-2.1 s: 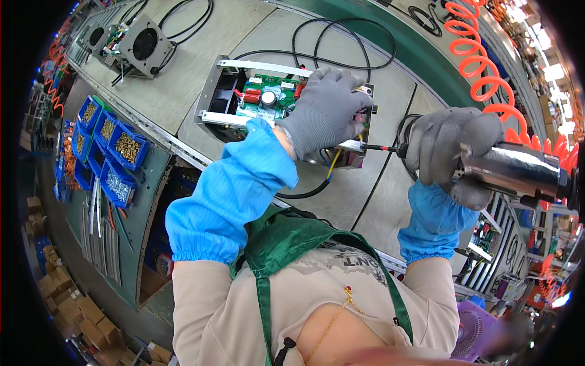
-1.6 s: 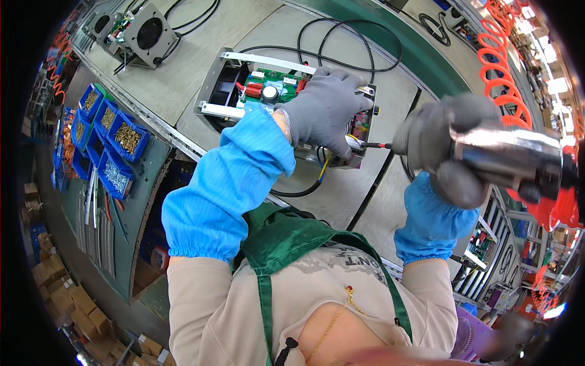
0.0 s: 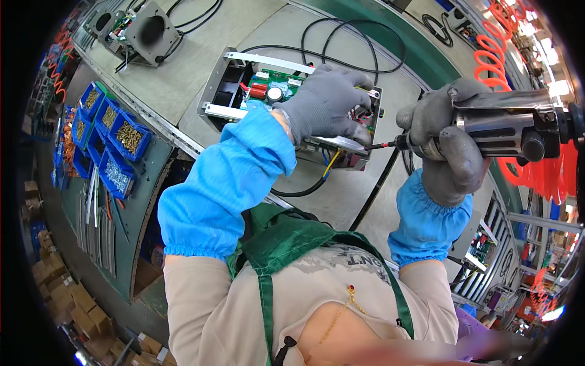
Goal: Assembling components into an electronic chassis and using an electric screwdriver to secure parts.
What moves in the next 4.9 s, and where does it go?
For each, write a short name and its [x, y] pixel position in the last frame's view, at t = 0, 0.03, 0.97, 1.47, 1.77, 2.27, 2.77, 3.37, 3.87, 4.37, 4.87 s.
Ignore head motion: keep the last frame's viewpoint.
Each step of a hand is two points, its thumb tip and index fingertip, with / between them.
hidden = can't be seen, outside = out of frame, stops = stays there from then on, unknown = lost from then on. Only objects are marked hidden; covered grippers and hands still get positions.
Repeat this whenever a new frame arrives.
silver pneumatic screwdriver: [494, 126] [492, 124] [488, 159] [523, 186] [505, 147] [427, 54] outside outside outside outside outside
open electronic chassis with two aluminium rails: [289, 102] [288, 103] [284, 103] [275, 107] [281, 107] stops
left hand: [363, 140]/[369, 104] [364, 140]/[369, 103] [251, 118]/[205, 90] [237, 92]/[219, 58] [233, 111]/[217, 90] [153, 159]/[152, 156] [203, 92]/[211, 79] [208, 79]/[229, 74] [214, 74]/[227, 57] [217, 34]/[217, 16] [271, 65]/[249, 50]
right hand: [438, 132]/[452, 70] [440, 130]/[451, 68] [523, 186]/[507, 136] [566, 243]/[579, 192] unknown

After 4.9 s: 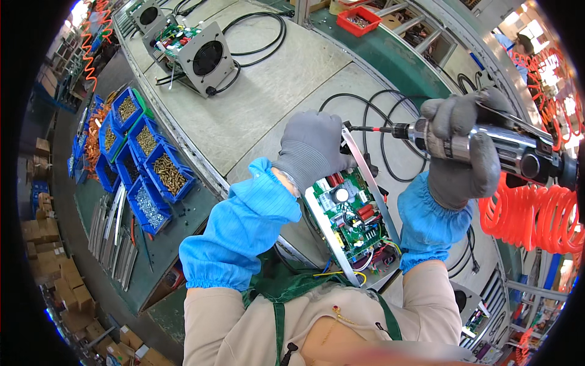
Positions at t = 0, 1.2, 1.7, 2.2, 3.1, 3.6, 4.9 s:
silver pneumatic screwdriver: [489, 146] [496, 197] [449, 142] [444, 142] [351, 99] [327, 41] [346, 43]
open electronic chassis with two aluminium rails: [347, 206] [334, 201] stops
left hand: [351, 163]/[330, 137] [299, 134]/[302, 117] [300, 145]/[303, 125] [300, 140]/[307, 130] [303, 137]/[305, 127] [306, 137]/[308, 128] [260, 192]/[257, 174]
right hand: [482, 146]/[491, 79] [521, 223]/[538, 174] [462, 145]/[470, 64] [468, 150]/[472, 73] [302, 115]/[313, 29] [290, 56]/[284, 12] [331, 45]/[314, 16]

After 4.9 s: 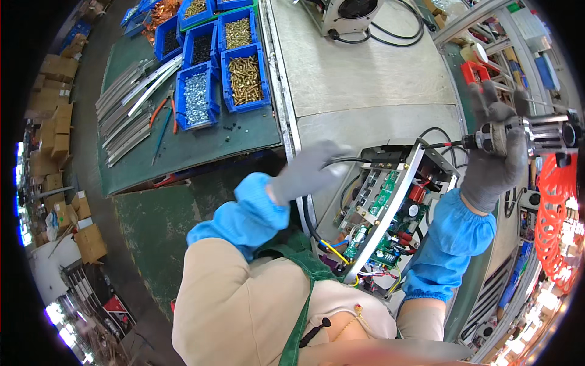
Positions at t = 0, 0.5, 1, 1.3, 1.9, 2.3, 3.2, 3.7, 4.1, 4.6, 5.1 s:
silver pneumatic screwdriver: [521, 137] [541, 242] [517, 286] [516, 290] [514, 291] [514, 290] [524, 254] [536, 220] [542, 195] [533, 182] [535, 177]
open electronic chassis with two aluminium rails: [393, 215] [393, 215] [393, 215] [393, 215] [393, 215] [393, 215] [398, 219] [400, 221] [399, 222] [396, 227] [388, 225]
left hand: [339, 163]/[345, 145] [240, 128]/[240, 124] [413, 193]/[423, 158] [424, 208]/[437, 169] [431, 207]/[445, 185] [441, 206]/[457, 187] [428, 190]/[437, 168] [427, 187]/[440, 169] [427, 188]/[441, 167] [432, 192]/[438, 175] [431, 189]/[436, 171]
right hand: [519, 134]/[512, 93] [550, 265]/[577, 202] [521, 322]/[561, 255] [519, 315]/[553, 257] [514, 307]/[543, 259] [519, 307]/[547, 264] [523, 240]/[547, 215] [521, 197]/[543, 178] [525, 175]/[527, 171] [519, 179]/[515, 159] [525, 169]/[530, 145]

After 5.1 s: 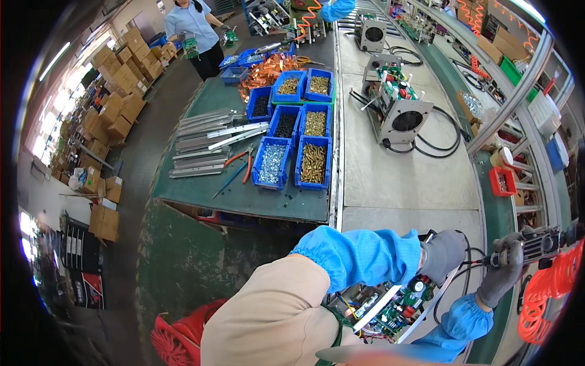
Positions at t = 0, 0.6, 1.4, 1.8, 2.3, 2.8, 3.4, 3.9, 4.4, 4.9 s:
silver pneumatic screwdriver: [528, 249] hidden hidden outside outside outside outside outside outside outside
open electronic chassis with two aluminium rails: [398, 302] [404, 297] [404, 307] [414, 316] hidden hidden hidden hidden hidden hidden
grey pallet board: [411, 284] [411, 284] [411, 284] [411, 284] [413, 287] [409, 295] [403, 331] outside outside outside
left hand: [440, 277]/[447, 262] [424, 267]/[435, 244] [335, 343]/[350, 331] outside/[369, 352] [348, 279]/[352, 268] [360, 222]/[360, 212] [359, 250]/[355, 246] [353, 319]/[349, 313] outside [401, 293]/[406, 294]

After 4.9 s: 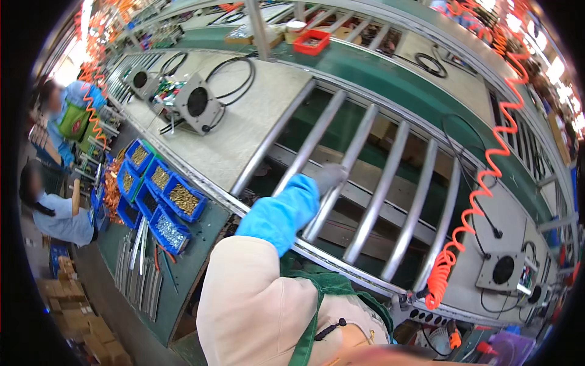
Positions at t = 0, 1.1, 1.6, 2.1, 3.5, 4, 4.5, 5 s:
open electronic chassis with green circuit board and purple panel: [186, 102] [203, 114] [251, 138] [295, 161] [372, 193] stops
grey pallet board: [489, 242] [489, 247] hidden hidden hidden hidden hidden [457, 288]
grey pallet board: [224, 114] [265, 123] [303, 145] [331, 157] [356, 181] stops
left hand: [342, 181]/[346, 178] [220, 148]/[215, 142] [286, 188]/[279, 183] [340, 226]/[329, 216] [242, 153]/[253, 123] [281, 182]/[290, 157] [282, 203]/[289, 175] [293, 216]/[304, 199]
right hand: [397, 297]/[406, 295] [463, 276]/[468, 270] [461, 171]/[467, 162] [475, 165]/[484, 153] [229, 157]/[229, 119] [274, 192]/[257, 160] [257, 208]/[247, 170] [282, 220]/[273, 188]

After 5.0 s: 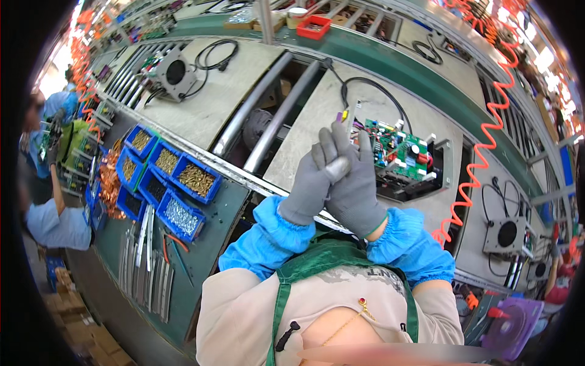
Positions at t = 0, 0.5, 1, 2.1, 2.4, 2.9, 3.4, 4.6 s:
open electronic chassis with green circuit board and purple panel: [393, 154] [393, 154] [393, 154] [371, 153] stops
left hand: [344, 164]/[350, 150] [350, 197]/[352, 185] [321, 181]/[331, 184] [312, 167]/[307, 151] [329, 169]/[328, 155] [338, 163]/[331, 139] [332, 151]/[339, 146] [345, 150]/[343, 149]
right hand: [325, 175]/[318, 142] [324, 200]/[326, 175] [379, 206]/[378, 194] [386, 124]/[381, 117] [365, 119]/[368, 115] [355, 120]/[356, 114] [351, 127]/[356, 123] [347, 123]/[344, 119]

